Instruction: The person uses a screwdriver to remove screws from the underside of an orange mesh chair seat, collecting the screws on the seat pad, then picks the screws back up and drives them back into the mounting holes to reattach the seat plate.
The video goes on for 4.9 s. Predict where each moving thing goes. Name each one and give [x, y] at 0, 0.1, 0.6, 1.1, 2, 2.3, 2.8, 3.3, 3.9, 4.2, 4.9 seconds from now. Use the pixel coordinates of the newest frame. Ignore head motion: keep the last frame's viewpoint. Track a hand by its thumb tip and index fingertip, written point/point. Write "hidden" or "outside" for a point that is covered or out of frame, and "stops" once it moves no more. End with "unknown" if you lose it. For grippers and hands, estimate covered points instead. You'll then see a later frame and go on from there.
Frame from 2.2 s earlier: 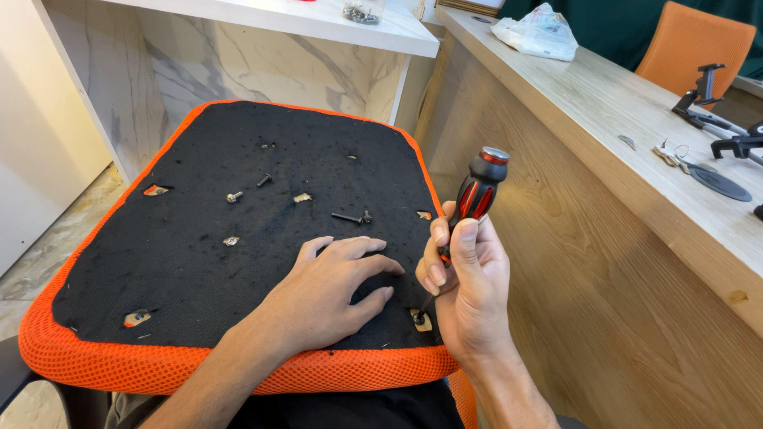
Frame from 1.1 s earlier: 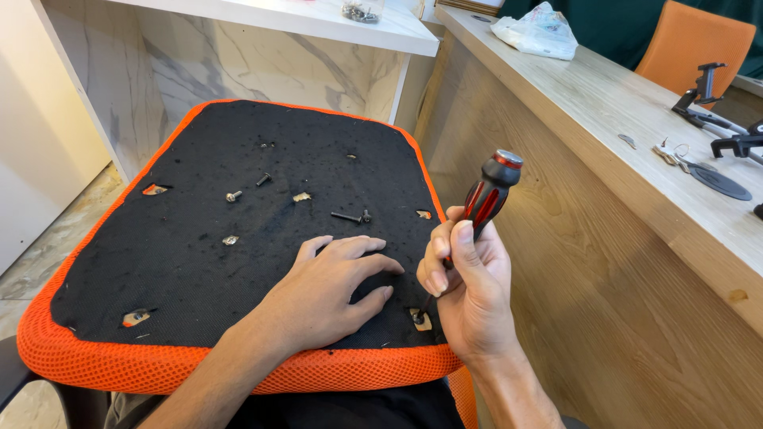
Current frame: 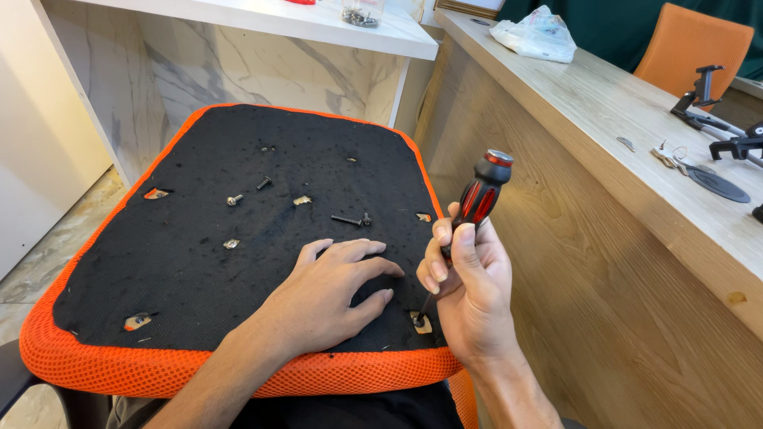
red and black screwdriver: [470, 220] [472, 220] [471, 218] [472, 217] [448, 220] [457, 217] [466, 217] [455, 217] [457, 216] [466, 219] [469, 219]
right hand: [472, 224]/[447, 209] [503, 220]/[448, 206] [507, 218]/[446, 199] [495, 219]/[444, 207] [437, 236]/[430, 220] [504, 225]/[427, 206] [505, 224]/[442, 200] [493, 227]/[431, 208] [482, 221]/[430, 201] [450, 229]/[444, 211] [498, 223]/[443, 216]

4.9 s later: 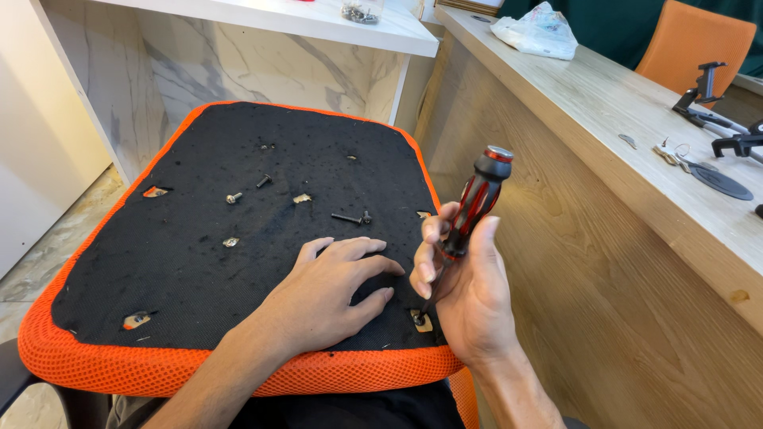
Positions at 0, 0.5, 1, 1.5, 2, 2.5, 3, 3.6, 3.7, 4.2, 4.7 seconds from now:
red and black screwdriver: [470, 218] [484, 225] [457, 215] [459, 216] [460, 215] [462, 214] [467, 216] [474, 218] [470, 216] [489, 250] [490, 268]
right hand: [499, 222]/[443, 215] [458, 224]/[444, 230] [479, 222]/[431, 211] [484, 219]/[434, 208] [487, 217]/[432, 205] [488, 216]/[438, 205] [493, 218]/[437, 206] [513, 219]/[446, 208] [495, 216]/[439, 207] [500, 229]/[481, 232] [523, 253]/[493, 252]

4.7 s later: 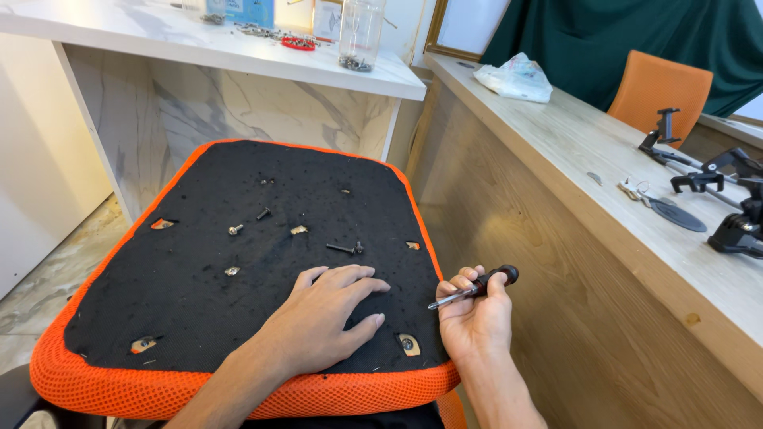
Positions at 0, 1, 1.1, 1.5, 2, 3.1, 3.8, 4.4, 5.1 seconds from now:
long black screw: [341, 248] [341, 248] [346, 248] [351, 253] [345, 228] [265, 216] [176, 214] [147, 212] [165, 212]
short silver screw: [236, 229] [236, 229] [236, 229] [236, 229] [236, 229] [231, 225] [205, 215] stops
left hand: [378, 323]/[383, 286] [332, 256]/[340, 238] [342, 255]/[341, 244] [352, 253]/[340, 250] [340, 236]/[350, 220] [266, 218]/[266, 209] [177, 214]/[185, 213] [147, 209]/[142, 196] [164, 213]/[166, 198]

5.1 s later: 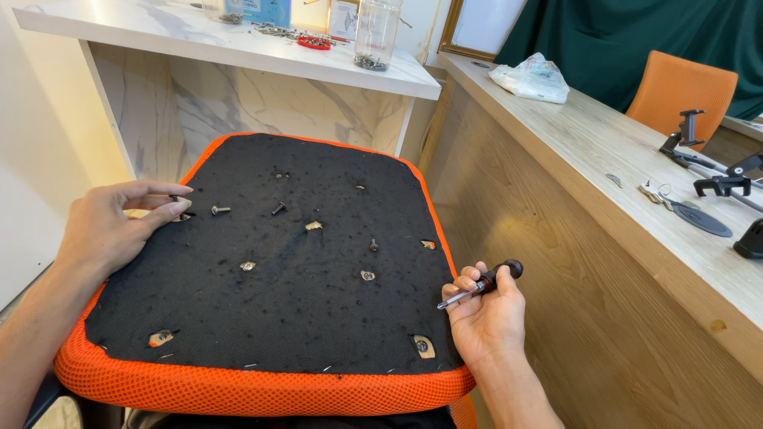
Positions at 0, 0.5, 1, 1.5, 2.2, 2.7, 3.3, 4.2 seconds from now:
red and black screwdriver: [483, 284] [416, 240] [334, 188] [292, 160] [287, 162] [273, 161] [271, 162] [218, 120]
orange mesh chair seat with black underside: [281, 257] [281, 257] [301, 250] [312, 252] stops
long black screw: [182, 206] [179, 204] [195, 208] [220, 211] [220, 211] [219, 215] [219, 215] [210, 207]
left hand: [179, 207]/[181, 192] [177, 206]/[182, 190] [193, 217]/[194, 209] [217, 219]/[213, 212] [219, 218]/[217, 209] [223, 221]/[218, 214] [226, 222]/[220, 217] [214, 208]/[215, 196]
right hand: [508, 266]/[483, 267] [416, 231]/[407, 223] [333, 181]/[330, 168] [269, 162]/[281, 147] [261, 165]/[278, 143] [245, 170]/[260, 149] [240, 170]/[256, 148] [194, 118]/[223, 92]

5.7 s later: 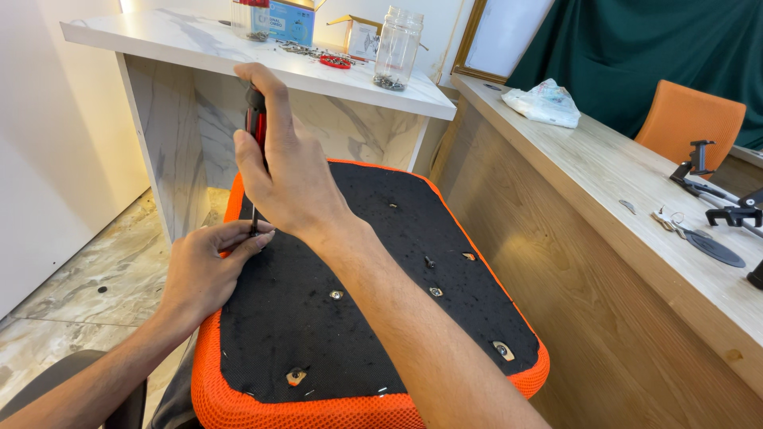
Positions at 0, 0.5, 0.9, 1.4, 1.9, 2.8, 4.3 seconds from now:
red and black screwdriver: [255, 141] [262, 143] [257, 141] [247, 139] [242, 136] [258, 140] [240, 135]
orange mesh chair seat with black underside: [358, 279] [358, 279] [358, 279] [358, 279] [358, 279] [358, 278] [342, 276]
long black screw: [254, 235] [253, 235] [254, 236] [254, 234] [254, 234] [251, 240] [239, 228]
left hand: [266, 239]/[265, 229] [265, 239]/[256, 241] [267, 241]/[256, 241] [267, 237]/[256, 235] [265, 240]/[254, 234] [260, 325]/[227, 313] [242, 234]/[233, 224]
right hand: [236, 132]/[251, 68] [244, 142]/[254, 60] [243, 137]/[249, 59] [233, 147]/[231, 67] [213, 145]/[235, 65] [237, 141]/[264, 65] [221, 142]/[235, 60]

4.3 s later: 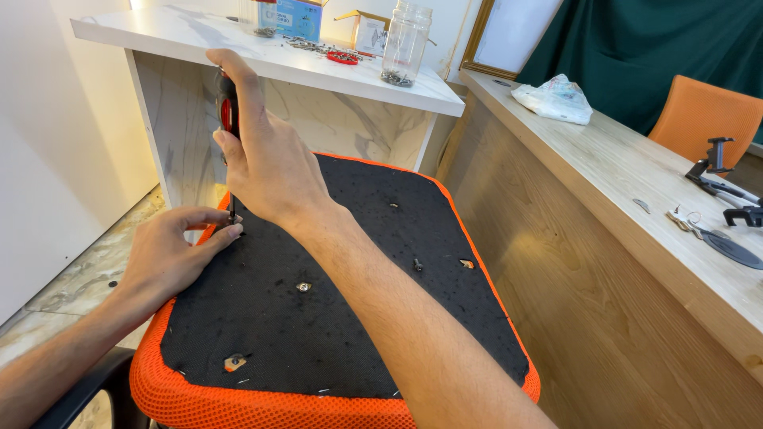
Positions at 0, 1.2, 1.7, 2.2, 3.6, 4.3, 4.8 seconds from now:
red and black screwdriver: [229, 129] [215, 94] [212, 128] [223, 125] [228, 128] [226, 128] [240, 128]
right hand: [211, 135]/[223, 52] [194, 146]/[184, 48] [191, 143]/[205, 60] [209, 126]/[217, 50] [211, 138]/[231, 63] [209, 145]/[224, 66] [225, 138]/[245, 66]

